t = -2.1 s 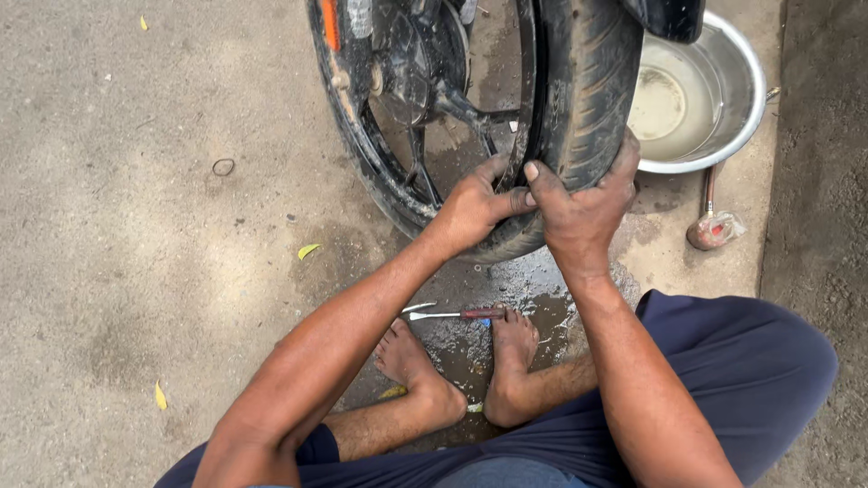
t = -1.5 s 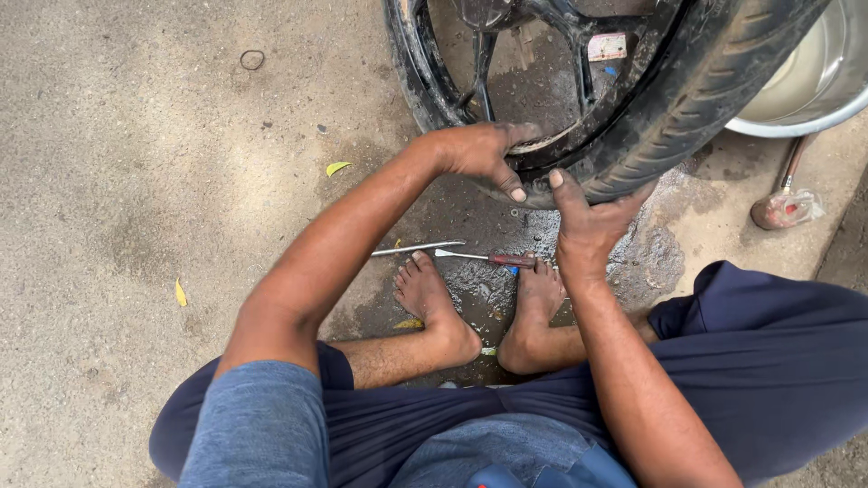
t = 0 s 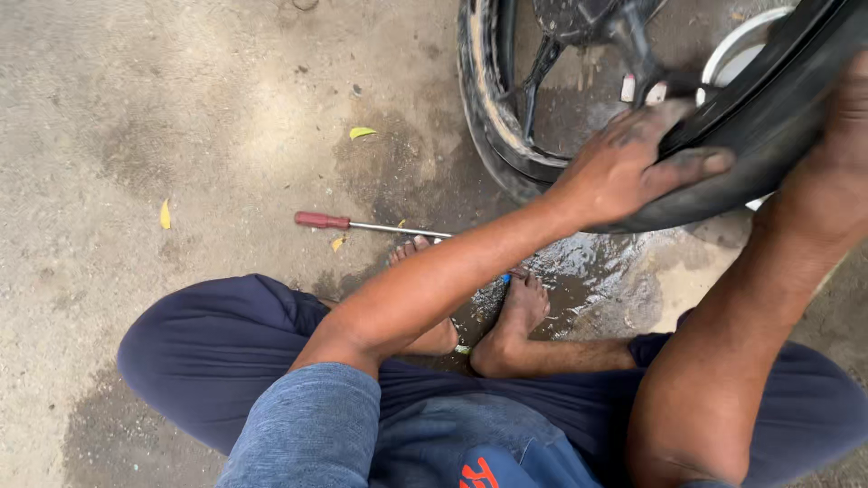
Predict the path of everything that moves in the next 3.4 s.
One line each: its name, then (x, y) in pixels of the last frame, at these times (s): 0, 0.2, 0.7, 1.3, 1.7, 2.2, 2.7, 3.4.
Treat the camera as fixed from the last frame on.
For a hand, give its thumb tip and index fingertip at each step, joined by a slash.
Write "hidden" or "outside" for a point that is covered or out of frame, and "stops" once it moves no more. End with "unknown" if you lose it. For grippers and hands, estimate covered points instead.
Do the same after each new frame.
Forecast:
black motorcycle front wheel with tire: (637, 61) (667, 43) (660, 25) outside (535, 44) (471, 40) outside (484, 32)
short flat-tipped tire lever with dark red handle: (515, 274) (515, 274) (515, 274) (515, 274) (515, 274) (475, 256) (743, 126) (551, 121)
left hand: (707, 173)/(679, 106) (774, 107)/(772, 2) (649, 192)/(669, 152) (676, 205)/(649, 117) (562, 146)/outside (377, 34)/outside (368, 11)/outside (380, 36)/outside
right hand: (837, 90)/(846, 54) (844, 97)/outside (680, 151)/(830, 142) (811, 147)/(728, 87) (511, 154)/(514, 118) (488, 268)/(494, 258) (720, 134)/(736, 136) (590, 138)/(584, 114)

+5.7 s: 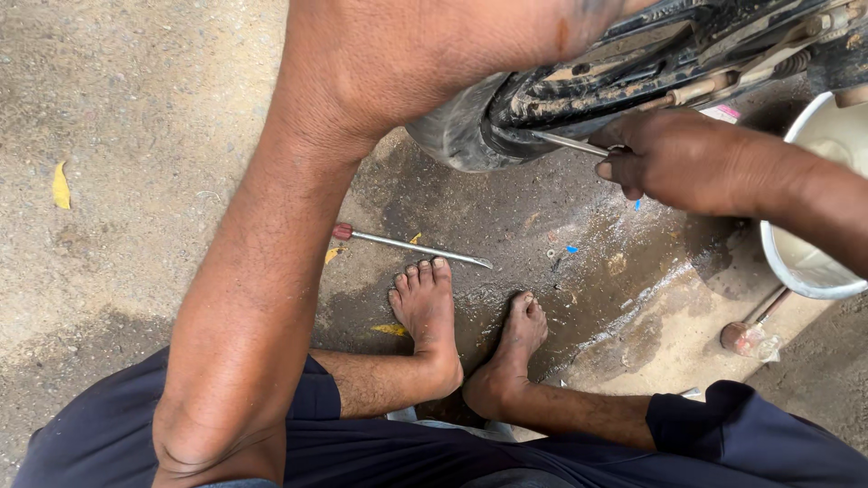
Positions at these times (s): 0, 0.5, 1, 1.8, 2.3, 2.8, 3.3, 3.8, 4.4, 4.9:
black motorcycle front wheel with tire: hidden (654, 39) (628, 54) outside outside outside outside outside outside (644, 120)
short flat-tipped tire lever with dark red handle: (590, 148) (529, 186) (506, 206) (767, 338) (807, 356) outside (838, 386) outside outside outside
right hand: (597, 167)/(600, 145) (530, 218)/(529, 205) (473, 224)/(474, 217) (690, 289)/(701, 268) (738, 299)/(746, 281) (769, 318)/(768, 297) (756, 312)/(757, 280) (765, 329)/(773, 307) (813, 339)/(797, 311) (790, 311)/(788, 268)

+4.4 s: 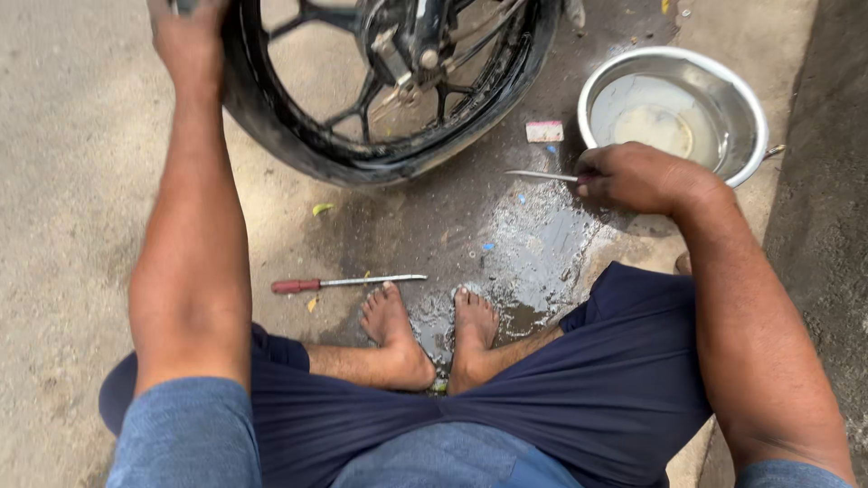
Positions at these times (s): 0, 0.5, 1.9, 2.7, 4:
black motorcycle front wheel with tire: (387, 47) (385, 127) (447, 119) (427, 99) (359, 6)
short flat-tipped tire lever with dark red handle: (563, 178) (527, 162) (440, 181) (438, 159) (412, 173)
left hand: outside (249, 80)/(211, 88) (342, 316)/(327, 309) (346, 332)/(335, 324) (302, 28)/(278, 56)
right hand: (583, 187)/(581, 182) (549, 177)/(545, 160) (448, 179)/(473, 185) (443, 157)/(442, 172) (422, 173)/(422, 171)

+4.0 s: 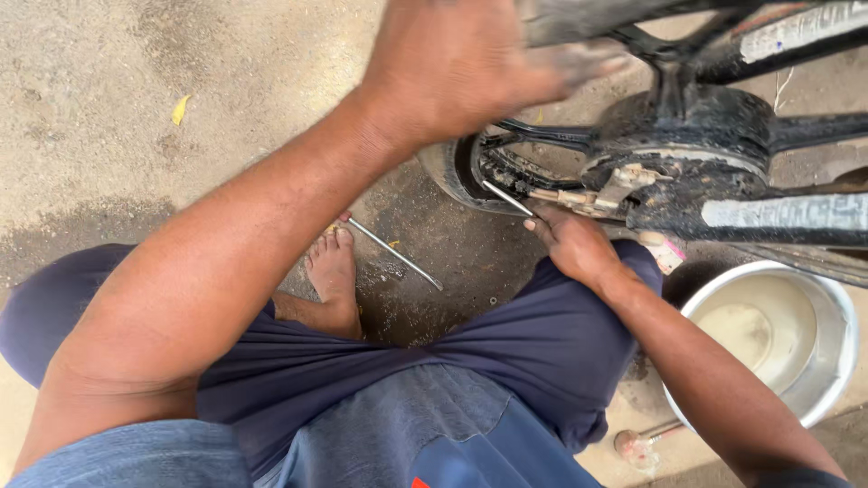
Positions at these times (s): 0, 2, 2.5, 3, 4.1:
black motorcycle front wheel with tire: (665, 129) (637, 131) (640, 136) (667, 136) (656, 115)
short flat-tipped tire lever with dark red handle: (521, 207) (474, 234) (448, 207) (443, 206) (492, 157)
left hand: (572, 84)/(510, 50) (502, 121)/(487, 11) (492, 96)/(482, 20) (525, 84)/outside (492, 79)/outside
right hand: (529, 225)/(531, 210) (459, 243)/(466, 226) (435, 185)/(419, 193) (433, 174)/(413, 179) (516, 187)/(520, 176)

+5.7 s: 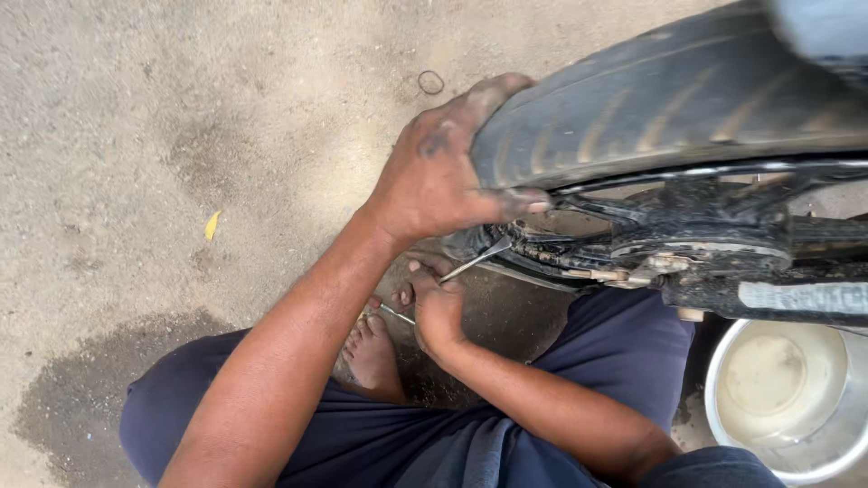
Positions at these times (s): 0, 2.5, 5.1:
black motorcycle front wheel with tire: (685, 190) (656, 202) (617, 192)
short flat-tipped tire lever with dark red handle: (461, 268) (525, 267) (529, 280)
left hand: (541, 212)/(515, 83) (583, 188)/(519, 125) (576, 216)/(532, 108)
right hand: (413, 268)/(412, 260) (538, 280)/(532, 273) (535, 291)/(529, 285)

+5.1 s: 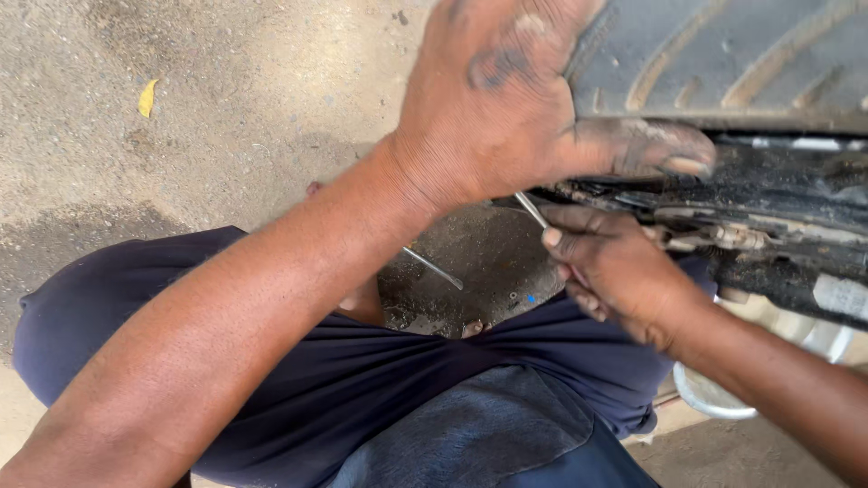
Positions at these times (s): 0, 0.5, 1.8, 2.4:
black motorcycle front wheel with tire: (726, 142) (722, 118) (804, 146) (773, 149)
short flat-tipped tire lever with dark red handle: (540, 220) (526, 247) (470, 222) (441, 200)
left hand: (647, 166)/outside (681, 179)/outside (656, 150)/outside (597, 120)/outside
right hand: (547, 236)/(537, 224) (520, 250)/(510, 229) (453, 227)/(438, 214) (409, 198)/(401, 189)

